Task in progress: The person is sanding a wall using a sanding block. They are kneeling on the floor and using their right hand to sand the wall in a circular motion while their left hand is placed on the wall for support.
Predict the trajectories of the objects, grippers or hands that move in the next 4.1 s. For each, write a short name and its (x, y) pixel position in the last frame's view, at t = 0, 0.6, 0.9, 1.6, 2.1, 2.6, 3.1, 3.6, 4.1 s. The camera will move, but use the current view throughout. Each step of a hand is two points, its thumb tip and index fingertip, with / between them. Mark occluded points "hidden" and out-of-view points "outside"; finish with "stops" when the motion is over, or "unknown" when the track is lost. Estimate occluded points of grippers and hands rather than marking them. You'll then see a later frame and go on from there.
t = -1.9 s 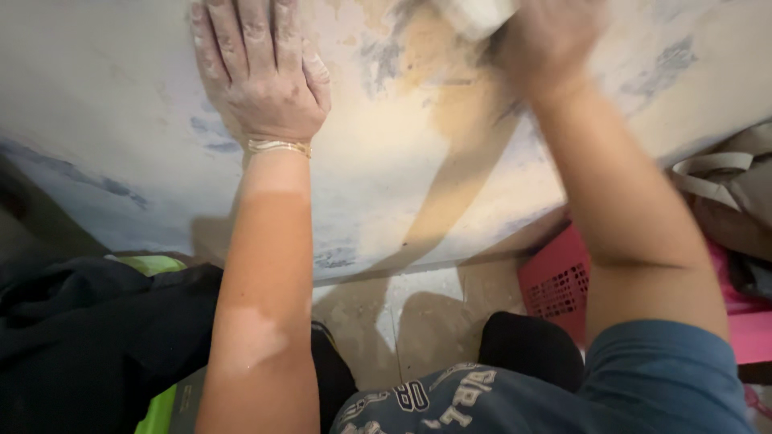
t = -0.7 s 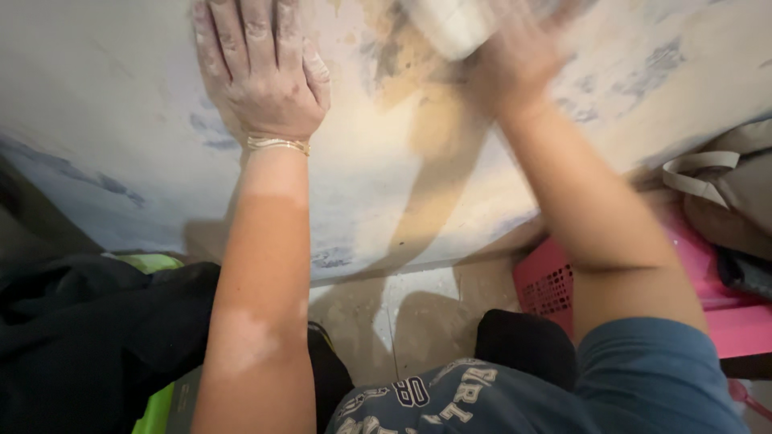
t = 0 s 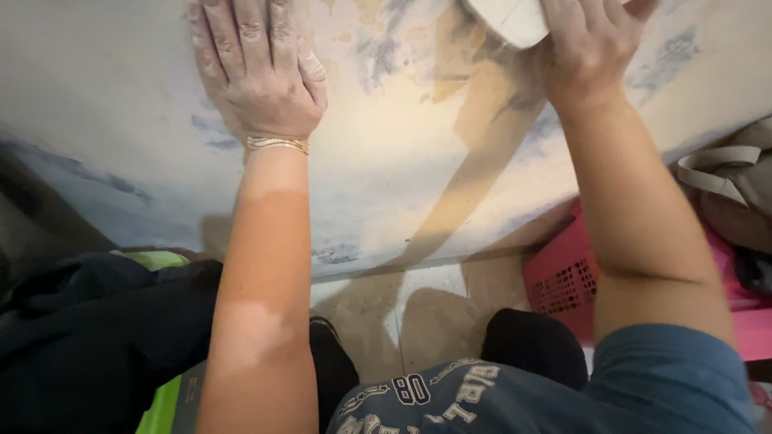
folded sandpaper with cream backing: (516, 16) (413, 96) (467, 31) (509, 18) (426, 80) (407, 89) (391, 116) hidden hidden
left hand: (294, 42)/outside (292, 42)/outside (283, 43)/outside (284, 48)/outside (286, 51)/outside (284, 47)/outside (286, 55)/outside (203, 60)/(129, 23) (203, 81)/(140, 45)
right hand: (525, 36)/outside (451, 93)/(433, 70) (485, 50)/outside (521, 32)/outside (449, 90)/(439, 56) (432, 93)/(426, 68) (434, 89)/(409, 69) unknown

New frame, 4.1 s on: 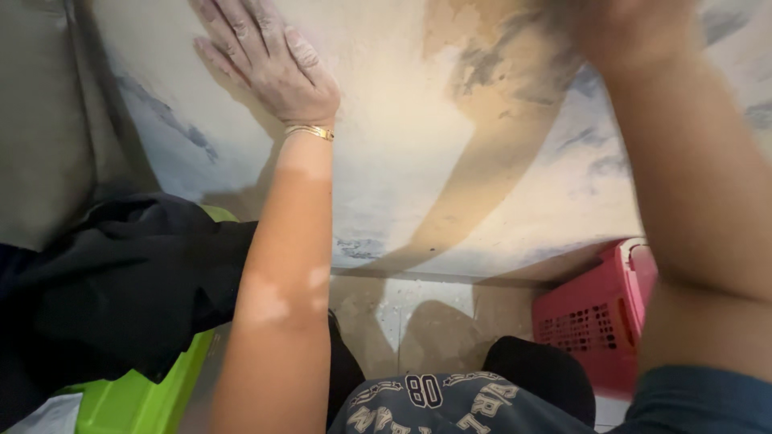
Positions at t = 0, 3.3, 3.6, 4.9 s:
folded sandpaper with cream backing: hidden hidden (508, 26) (521, 55)
left hand: (293, 30)/outside (298, 29)/outside (292, 25)/outside (310, 14)/outside

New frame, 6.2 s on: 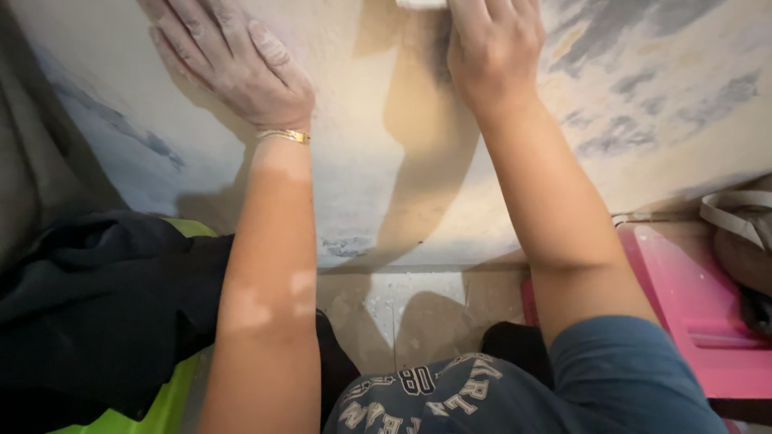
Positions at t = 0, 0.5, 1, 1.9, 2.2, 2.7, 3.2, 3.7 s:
folded sandpaper with cream backing: hidden (435, 3) (441, 25) outside (421, 2) outside outside outside
left hand: (261, 27)/outside (254, 26)/outside (257, 36)/outside (253, 40)/outside (253, 37)/outside (255, 42)/outside (249, 35)/outside (251, 36)/outside

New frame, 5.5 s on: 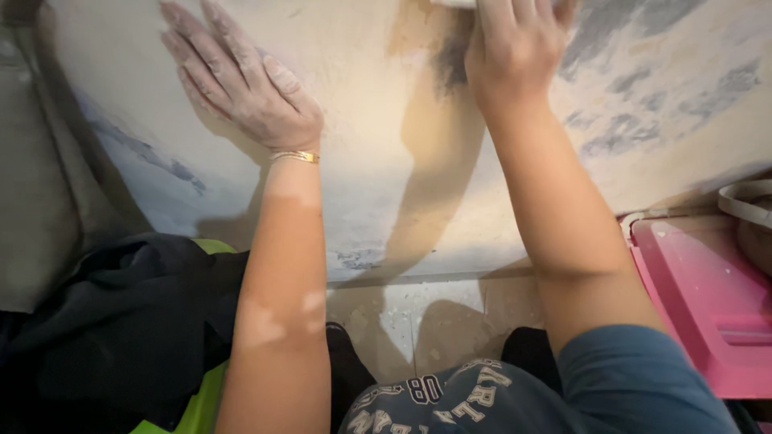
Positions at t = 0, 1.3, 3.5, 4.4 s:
left hand: (273, 65)/(221, 14) (274, 71)/(222, 28) (452, 62)/(464, 18) (362, 42)/(360, 27)

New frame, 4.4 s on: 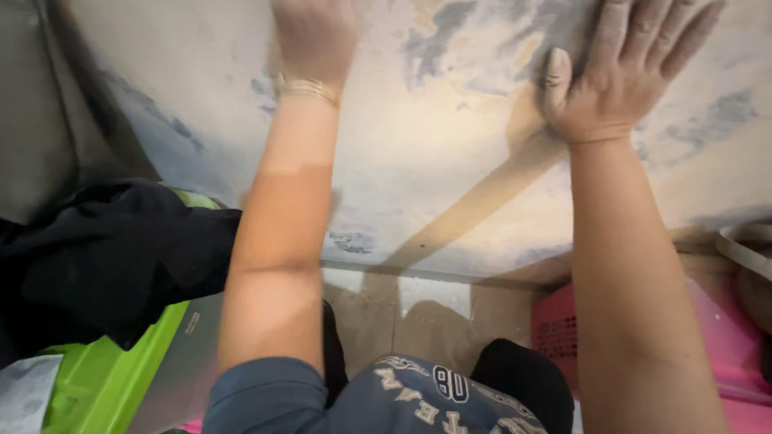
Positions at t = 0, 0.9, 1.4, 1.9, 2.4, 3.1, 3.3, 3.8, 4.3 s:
right hand: (560, 50)/outside (560, 42)/outside (575, 29)/outside (589, 21)/outside (592, 11)/outside (596, 5)/outside (600, 8)/outside (594, 4)/outside (601, 5)/outside

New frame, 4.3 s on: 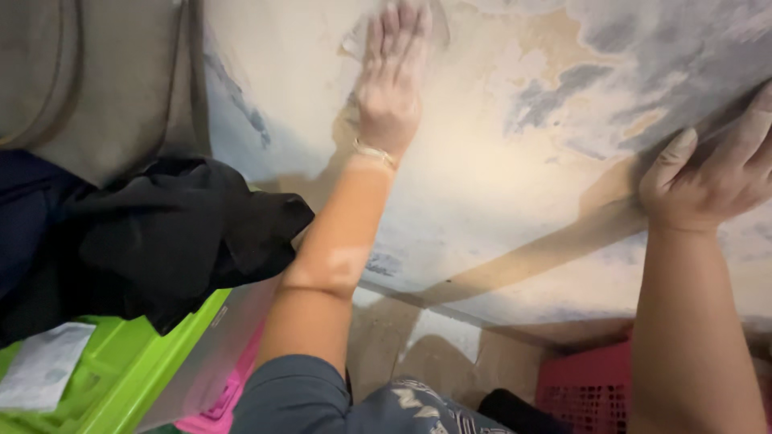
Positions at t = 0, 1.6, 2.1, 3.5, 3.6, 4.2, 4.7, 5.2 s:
folded sandpaper with cream backing: (396, 30) (431, 120) (416, 124) (418, 116) (416, 107) (394, 186) (414, 228) (470, 129)
left hand: (403, 59)/(414, 26) (427, 128)/(455, 103) (415, 129)/(436, 107) (428, 125)/(438, 99) (417, 121)/(433, 92) (388, 192)/(398, 172) (400, 227)/(399, 211) (351, 233)/(355, 226)

